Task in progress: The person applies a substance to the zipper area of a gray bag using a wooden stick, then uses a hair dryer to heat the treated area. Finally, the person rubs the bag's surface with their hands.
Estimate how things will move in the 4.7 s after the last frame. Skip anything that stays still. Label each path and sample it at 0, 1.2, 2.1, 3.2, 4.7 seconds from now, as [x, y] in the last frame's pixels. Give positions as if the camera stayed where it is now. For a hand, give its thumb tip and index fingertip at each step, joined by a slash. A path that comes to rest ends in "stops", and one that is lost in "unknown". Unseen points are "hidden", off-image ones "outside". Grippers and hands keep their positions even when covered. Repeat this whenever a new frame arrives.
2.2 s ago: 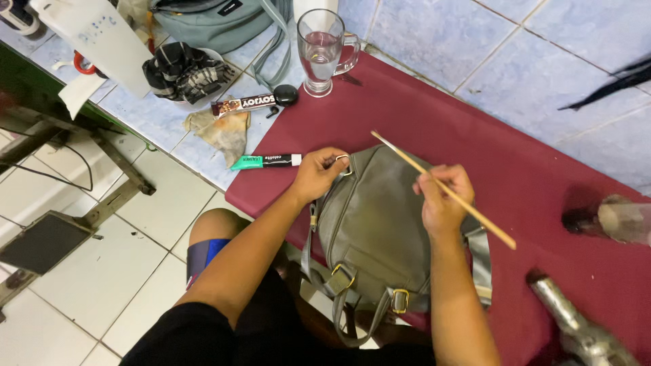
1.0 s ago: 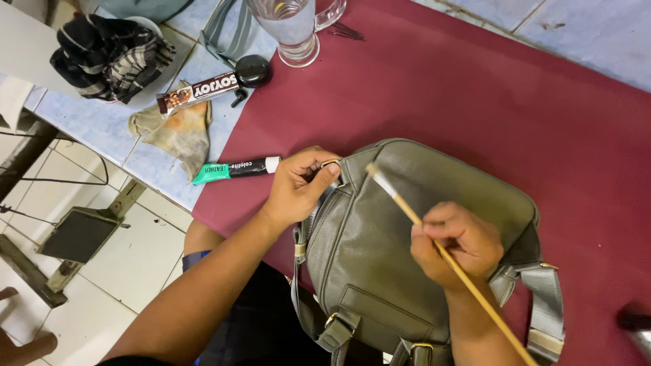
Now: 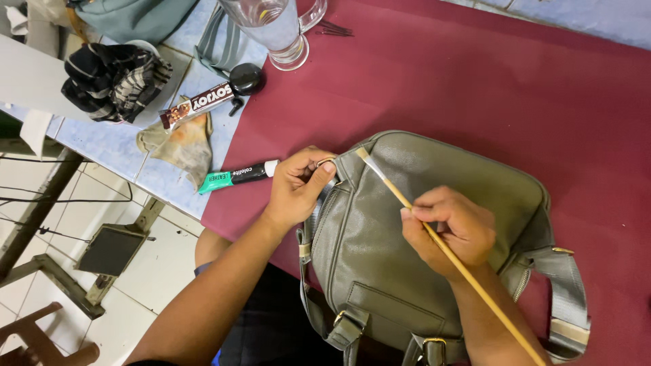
long wooden paintbrush: [453, 258] [430, 260] [434, 258] [438, 275] [423, 337]
gray leather backpack: [422, 234] [422, 235] [419, 235] [420, 238] [385, 246]
right hand: [404, 208]/[416, 220] [386, 213]/[396, 228] [390, 206]/[400, 221] [396, 218]/[407, 234] [369, 263]/[375, 271]

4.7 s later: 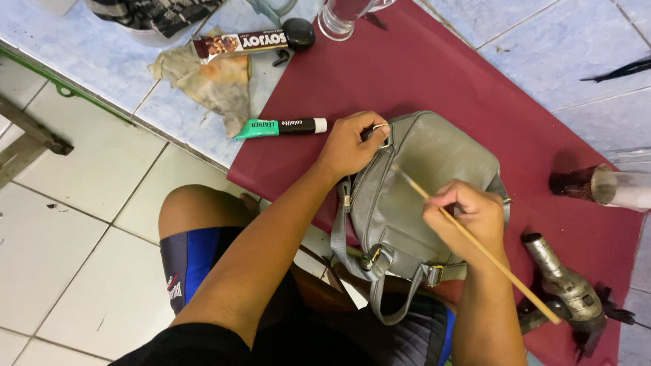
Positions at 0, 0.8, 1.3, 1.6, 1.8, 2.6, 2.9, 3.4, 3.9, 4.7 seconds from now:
long wooden paintbrush: [476, 242] [483, 239] [492, 227] [474, 228] [466, 222] [468, 254] [467, 273] [473, 231] [496, 181] [456, 205]
right hand: [425, 202]/[433, 206] [416, 202]/[427, 205] [420, 196]/[429, 197] [410, 200]/[421, 199] [419, 196]/[429, 196] [415, 225]/[426, 229] [415, 243]/[422, 249] [415, 234]/[424, 231] [451, 152]/[458, 154] [424, 167]/[433, 176]

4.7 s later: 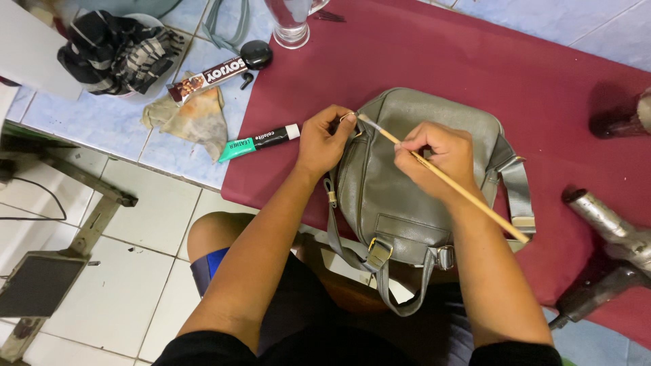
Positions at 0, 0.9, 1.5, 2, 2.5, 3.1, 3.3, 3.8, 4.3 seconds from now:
long wooden paintbrush: [444, 177] [480, 162] [455, 171] [542, 189] outside outside stops
worn gray hair dryer: [631, 242] [631, 242] [631, 242] [631, 242] [631, 242] [631, 242] [631, 242] [633, 255] [650, 297]
left hand: [355, 115]/[358, 118] [351, 114]/[356, 117] [348, 114]/[353, 115] [351, 113]/[356, 114] [345, 117]/[345, 123] [340, 118]/[340, 122] [341, 118]/[340, 123] [345, 119]/[345, 125] [344, 123]/[346, 127]
right hand: [395, 145]/[405, 152] [450, 134]/[454, 134] [434, 141]/[441, 147] [527, 163]/[534, 159] outside outside outside [591, 274]/[597, 286] [556, 309]/[560, 327]

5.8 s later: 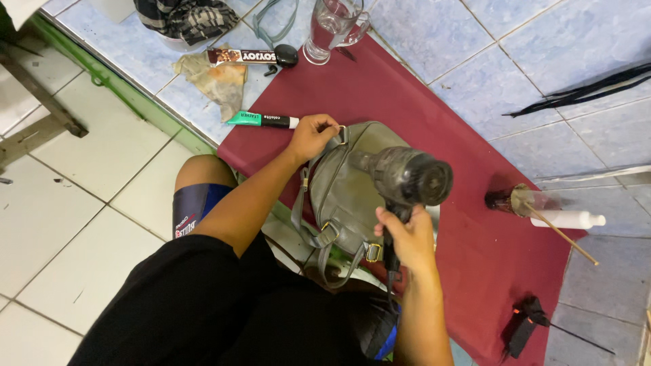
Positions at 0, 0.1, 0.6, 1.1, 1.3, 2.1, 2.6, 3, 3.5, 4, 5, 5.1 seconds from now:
worn gray hair dryer: [403, 177] [402, 180] [394, 188] [411, 170] [416, 165] [420, 154] [417, 146] [416, 146] [416, 148] [415, 150] [424, 156] [425, 157]
left hand: [337, 127]/[341, 128] [338, 127]/[341, 128] [338, 128]/[340, 128] [337, 130]/[341, 129] [333, 138]/[336, 128] [301, 155]/[306, 149] stops
right hand: [376, 206]/[381, 214] [375, 210]/[381, 219] [368, 218]/[375, 230] [380, 196]/[387, 205] [384, 190]/[389, 199] [394, 178]/[395, 189] [395, 171]/[399, 182] [393, 171]/[398, 179] [392, 174]/[396, 182] [393, 175]/[398, 180] [402, 183]/[404, 191] [402, 183]/[401, 194]

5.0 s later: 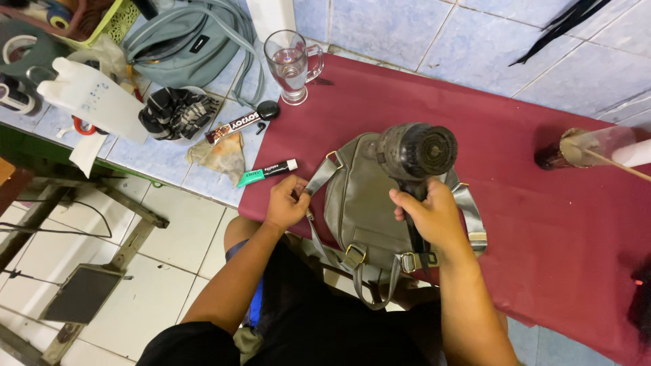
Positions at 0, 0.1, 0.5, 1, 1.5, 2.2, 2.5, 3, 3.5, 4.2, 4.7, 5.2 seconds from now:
worn gray hair dryer: [412, 154] [413, 153] [416, 155] [415, 158] [417, 160] [419, 161] [418, 162] [417, 163] [420, 165] [421, 164] [406, 171] [424, 162]
right hand: [390, 191]/[398, 197] [390, 192]/[397, 201] [392, 192]/[401, 201] [391, 193]/[399, 202] [392, 197]/[398, 204] [395, 198]/[402, 206] [394, 199]/[400, 206] [393, 201]/[399, 213] [397, 201]/[402, 212] [396, 198]/[402, 205] [387, 210]/[392, 214] [398, 197]/[403, 204]

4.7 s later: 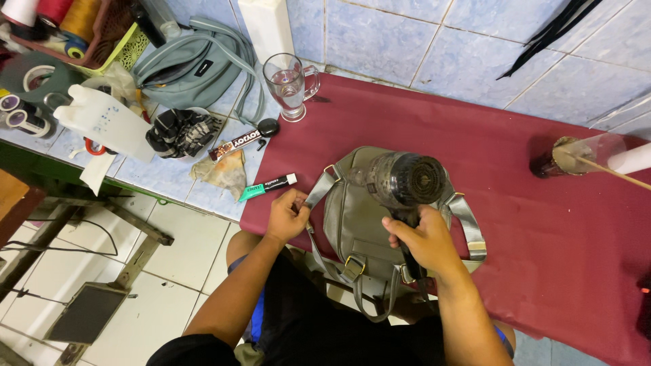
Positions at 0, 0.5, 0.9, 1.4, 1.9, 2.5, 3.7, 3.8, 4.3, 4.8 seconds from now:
worn gray hair dryer: [401, 182] [418, 173] [404, 181] [420, 172] [408, 180] [409, 179] [409, 180] [411, 177] [417, 171] [401, 171]
right hand: [383, 220]/[389, 224] [393, 207]/[399, 214] [382, 219]/[389, 226] [394, 207]/[400, 214] [385, 215]/[392, 222] [384, 212]/[393, 218] [383, 215]/[391, 224] [387, 212]/[393, 218] [390, 206]/[396, 210] [383, 210]/[391, 214]

